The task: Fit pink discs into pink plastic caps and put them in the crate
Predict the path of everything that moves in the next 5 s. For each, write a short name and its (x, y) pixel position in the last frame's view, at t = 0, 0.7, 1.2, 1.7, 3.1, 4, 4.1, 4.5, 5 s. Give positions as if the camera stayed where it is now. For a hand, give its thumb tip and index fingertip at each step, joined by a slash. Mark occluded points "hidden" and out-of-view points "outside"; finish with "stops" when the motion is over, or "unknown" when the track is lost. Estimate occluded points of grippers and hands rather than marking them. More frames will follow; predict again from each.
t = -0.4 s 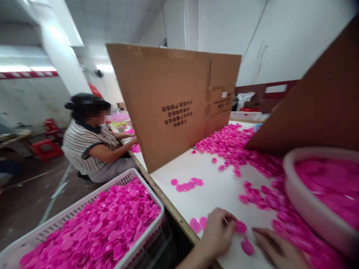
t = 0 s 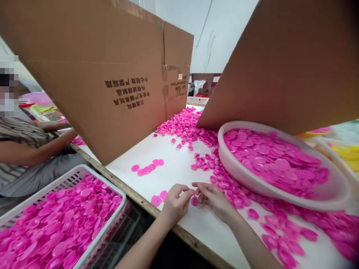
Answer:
pink disc: (196, 191) (195, 197) (194, 200) (197, 202) hidden hidden hidden hidden hidden
pink disc: (141, 172) (141, 172) (141, 172) (141, 172) (143, 174) (190, 187) (189, 189) (190, 193) (191, 198)
pink plastic cap: hidden hidden hidden hidden (212, 186) (191, 196) (191, 196) (192, 198) (193, 201)
left hand: (189, 197)/(196, 194) (194, 195)/(193, 196) (193, 189)/(191, 192) (196, 185)/(194, 182) (145, 173)/(143, 172) (187, 188)/(187, 186) (187, 189)/(188, 188) (189, 188)/(189, 188) (192, 180)/(189, 180)
right hand: (198, 186)/(193, 186) (194, 196)/(195, 196) (194, 199)/(196, 199) (194, 196)/(197, 197) (211, 187)/(204, 178) (194, 189)/(192, 185) (193, 191)/(191, 186) (192, 194)/(191, 193) (189, 193)/(192, 194)

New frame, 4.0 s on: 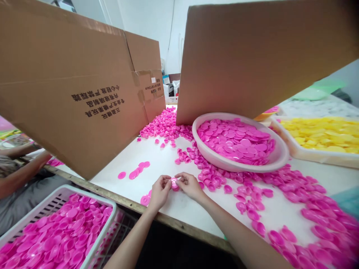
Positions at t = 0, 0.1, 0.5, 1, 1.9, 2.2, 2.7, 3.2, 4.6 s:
pink disc: (173, 180) (174, 182) (176, 186) (177, 190) hidden hidden hidden hidden hidden
pink disc: (133, 176) (133, 176) (133, 176) (133, 176) (133, 176) (134, 176) (178, 184) (177, 183) hidden
pink disc: (136, 173) (136, 173) (136, 173) (136, 173) (136, 173) (137, 173) (147, 176) stops
left hand: (171, 182)/(171, 180) (171, 183)/(172, 181) (174, 181)/(174, 182) (175, 173)/(174, 175) (126, 179)/(123, 177) (135, 176)/(133, 175) (177, 186)/(179, 183) (178, 185)/(177, 183) (99, 195)/(95, 192)
right hand: (177, 181)/(175, 178) (177, 183)/(175, 179) (177, 186)/(176, 185) (174, 186)/(177, 186) (199, 185)/(196, 182) (184, 187)/(179, 182) (180, 178)/(176, 177) (180, 184)/(179, 183) (202, 176)/(196, 176)

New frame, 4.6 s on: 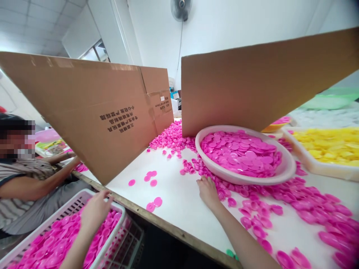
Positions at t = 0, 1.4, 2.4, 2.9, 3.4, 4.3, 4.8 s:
pink disc: (153, 182) (182, 192) (184, 196) (182, 198) hidden hidden hidden
pink disc: (149, 174) (149, 174) (149, 174) (149, 174) (149, 174) (179, 188) (184, 192)
left hand: (114, 195)/(110, 193) (180, 188)/(181, 190) (184, 183)/(182, 183) (181, 187)/(181, 187) (92, 196)/(86, 195) (177, 183)/(179, 183) (182, 188)/(184, 190)
right hand: (205, 186)/(199, 185) (183, 189)/(183, 190) (183, 191)/(185, 194) (183, 193)/(182, 195) (208, 183)/(204, 182) (184, 186)/(183, 183) (184, 189)/(185, 189)

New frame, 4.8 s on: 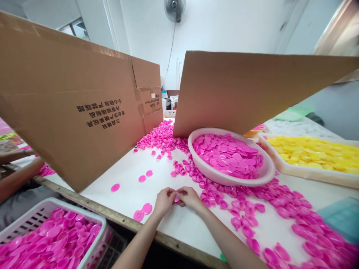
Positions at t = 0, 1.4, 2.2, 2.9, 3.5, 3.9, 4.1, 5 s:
pink plastic cap: (177, 200) (63, 214) hidden hidden hidden hidden hidden hidden
pink disc: (142, 179) (142, 179) (157, 192) (177, 195) (181, 195) hidden hidden hidden
pink plastic cap: hidden hidden (175, 198) (177, 200) (179, 203) (82, 216) hidden hidden
pink disc: (116, 188) (116, 188) (116, 188) (116, 188) (116, 188) (116, 188) (116, 188) (175, 190)
left hand: (175, 192)/(176, 194) (72, 210)/(66, 207) (156, 192)/(157, 186) (175, 196)/(174, 195) (176, 184)/(175, 182) (91, 197)/(85, 200) (47, 216)/(40, 222) (171, 188)/(173, 191)
right hand: (176, 193)/(177, 193) (197, 182)/(191, 176) (177, 199)/(175, 196) (176, 196)/(177, 198) (175, 196)/(178, 197) (195, 186)/(190, 182) (202, 185)/(197, 181) (176, 189)/(175, 187)

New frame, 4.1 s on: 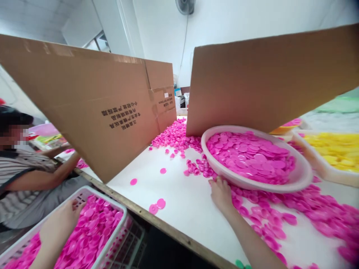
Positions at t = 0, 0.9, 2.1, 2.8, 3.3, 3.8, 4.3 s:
pink disc: (134, 182) (187, 189) (190, 200) hidden hidden hidden hidden
pink disc: (161, 203) (161, 203) (161, 203) (161, 203) (169, 195) (187, 189) (190, 195)
left hand: (83, 201)/(78, 205) (183, 187)/(185, 190) (189, 186)/(188, 188) (125, 203)/(123, 200) (169, 196)/(169, 195) (186, 188)/(186, 188) (189, 179)/(188, 180)
right hand: (216, 186)/(211, 182) (187, 188)/(187, 186) (187, 198)/(191, 200) (214, 186)/(208, 177) (189, 191)/(186, 190) (190, 189)/(188, 187) (191, 194)/(190, 195)

